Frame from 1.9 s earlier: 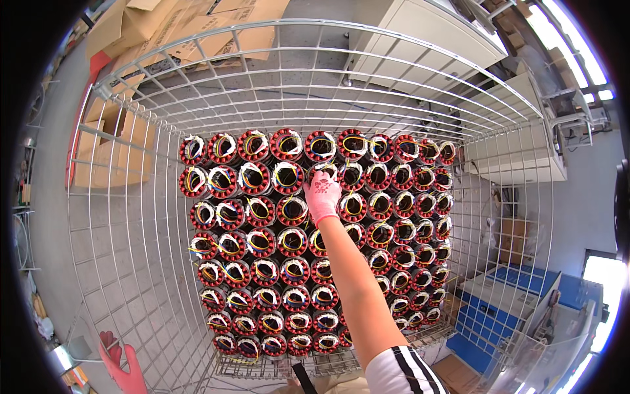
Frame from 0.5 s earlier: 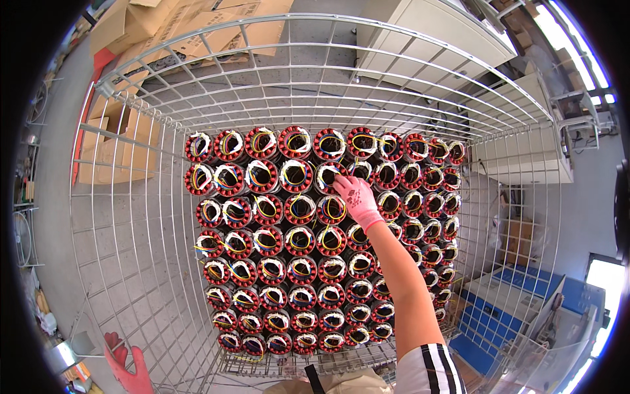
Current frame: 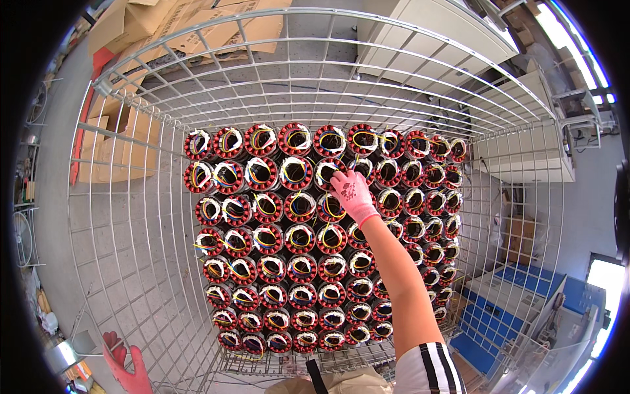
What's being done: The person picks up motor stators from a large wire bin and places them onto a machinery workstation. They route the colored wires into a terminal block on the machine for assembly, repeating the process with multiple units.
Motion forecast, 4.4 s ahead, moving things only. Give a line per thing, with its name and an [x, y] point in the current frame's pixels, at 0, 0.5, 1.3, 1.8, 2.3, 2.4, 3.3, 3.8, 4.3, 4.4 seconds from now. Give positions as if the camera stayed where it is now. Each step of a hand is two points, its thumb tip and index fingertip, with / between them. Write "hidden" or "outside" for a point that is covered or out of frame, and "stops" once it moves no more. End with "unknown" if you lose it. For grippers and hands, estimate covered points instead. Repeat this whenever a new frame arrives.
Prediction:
red wound stator with colored wires: hidden hidden hidden hidden hidden hidden [346, 391] outside outside outside
left hand: [129, 351]/[102, 335] [130, 351]/[103, 335] [131, 350]/[104, 332] [128, 329]/[104, 312] [211, 352]/[190, 366] outside/[332, 389] outside outside outside outside
right hand: [333, 193]/[335, 184] [321, 190]/[333, 158] [322, 188]/[333, 156] [348, 259]/[356, 239] outside outside [355, 386]/[350, 384] outside outside outside

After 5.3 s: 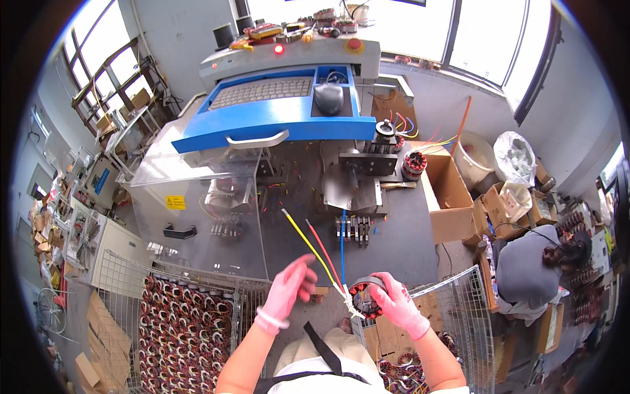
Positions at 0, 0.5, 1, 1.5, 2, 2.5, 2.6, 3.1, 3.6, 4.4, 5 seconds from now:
red wound stator with colored wires: [368, 297] [366, 280] [350, 222] [379, 244] [348, 199] [351, 185] stops
left hand: [304, 267]/[312, 259] [330, 224]/[333, 233] [334, 244]/[335, 232] [314, 252]/[311, 251] [331, 241]/[336, 248] [335, 223]/[341, 234] [333, 224]/[338, 235] [343, 233]/[344, 243] [348, 264]/[348, 243] [295, 177]/[301, 177] [347, 261]/[344, 240]
right hand: [370, 289]/[371, 277] [365, 265]/[373, 250] [350, 216]/[357, 199] [381, 233]/[374, 218] [349, 199]/[351, 183] [352, 186]/[352, 170] [355, 182]/[356, 167] [331, 221]/[334, 227] [349, 218]/[350, 214] [344, 208]/[349, 214] [348, 212]/[351, 212]

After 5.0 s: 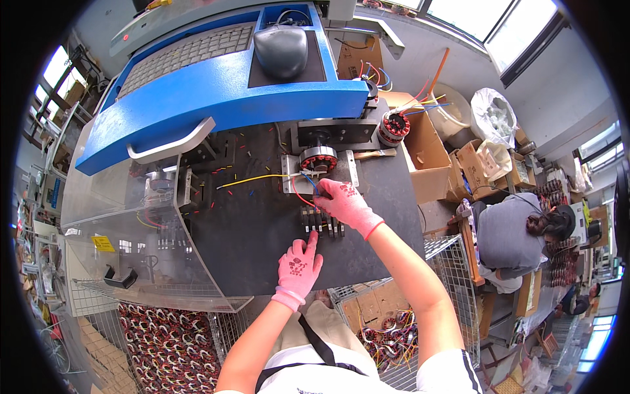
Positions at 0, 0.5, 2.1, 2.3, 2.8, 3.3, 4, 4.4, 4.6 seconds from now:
clear sliding safety cover with yellow label: [133, 245] [133, 245] [133, 245] [133, 245] [142, 254] [325, 190] [350, 220] stops
left hand: [320, 257]/[313, 232] [315, 257]/[312, 236] [310, 260]/[304, 237] [316, 272]/[306, 248] [277, 331]/[274, 317] [221, 321]/[212, 312] [185, 263]/[175, 245] [189, 260]/[179, 243] [190, 256]/[179, 239]
right hand: [316, 200]/[319, 198] [310, 204]/[316, 198] [304, 210]/[309, 205] [307, 214]/[311, 204] [246, 309]/[241, 298] [432, 259]/[426, 252] [159, 279]/[150, 249] [162, 188]/[165, 179] [165, 181]/[159, 164]

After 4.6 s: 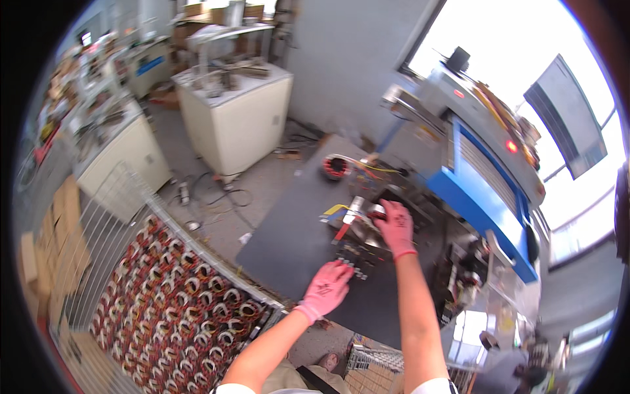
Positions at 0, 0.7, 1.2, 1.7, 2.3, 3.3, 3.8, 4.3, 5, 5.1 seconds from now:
red wound stator with colored wires: [382, 212] outside outside outside [133, 290] [67, 325] hidden hidden hidden hidden
left hand: [345, 287]/[351, 269] outside/[316, 391] outside outside unknown
right hand: [378, 218]/[384, 201] [317, 376]/[302, 369] outside outside [139, 295]/[136, 292] [84, 364]/[77, 355] unknown

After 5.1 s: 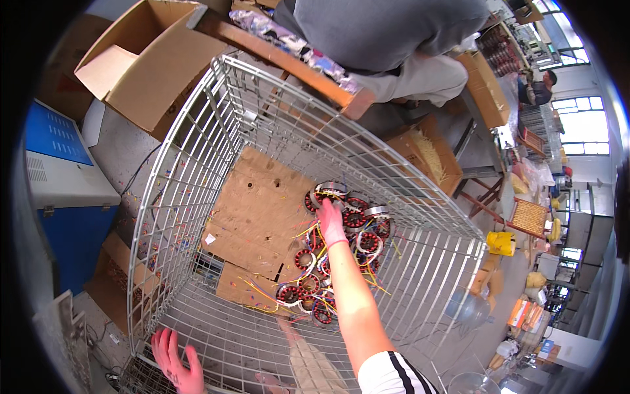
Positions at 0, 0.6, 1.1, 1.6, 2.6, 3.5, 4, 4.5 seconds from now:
red wound stator with colored wires: [319, 202] [301, 286] hidden hidden hidden hidden hidden hidden
left hand: [188, 349]/[172, 335] [207, 357]/[188, 341] unknown
right hand: [327, 198]/[327, 200] [288, 297]/[291, 277] unknown

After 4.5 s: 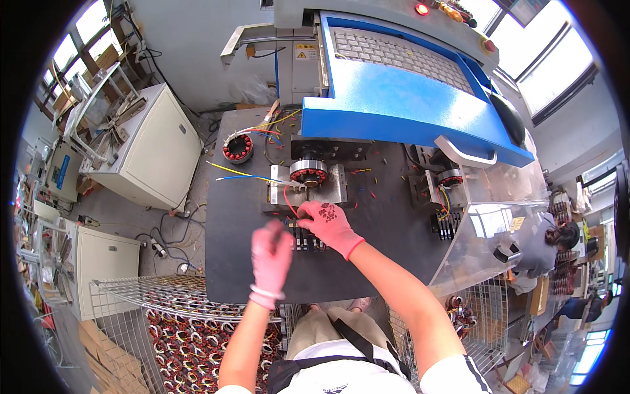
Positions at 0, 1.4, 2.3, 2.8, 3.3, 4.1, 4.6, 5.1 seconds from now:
clear sliding safety cover with yellow label: [492, 231] [492, 231] [492, 231] [492, 231] [492, 231] [492, 231] [415, 223] [320, 234]
left hand: [286, 236]/[274, 219] [193, 173]/[222, 156] [250, 178]/[248, 163] [300, 269]/[296, 247] [297, 270]/[297, 252] [301, 287]/[288, 270] [389, 329]/[382, 325] [432, 294]/[433, 277]
right hand: [299, 221]/[302, 214] [294, 216]/[301, 212] [280, 188]/[270, 213] [300, 218]/[303, 213] [297, 220]/[301, 216] [473, 241]/[476, 227] [492, 266]/[479, 268] [400, 305]/[394, 300]

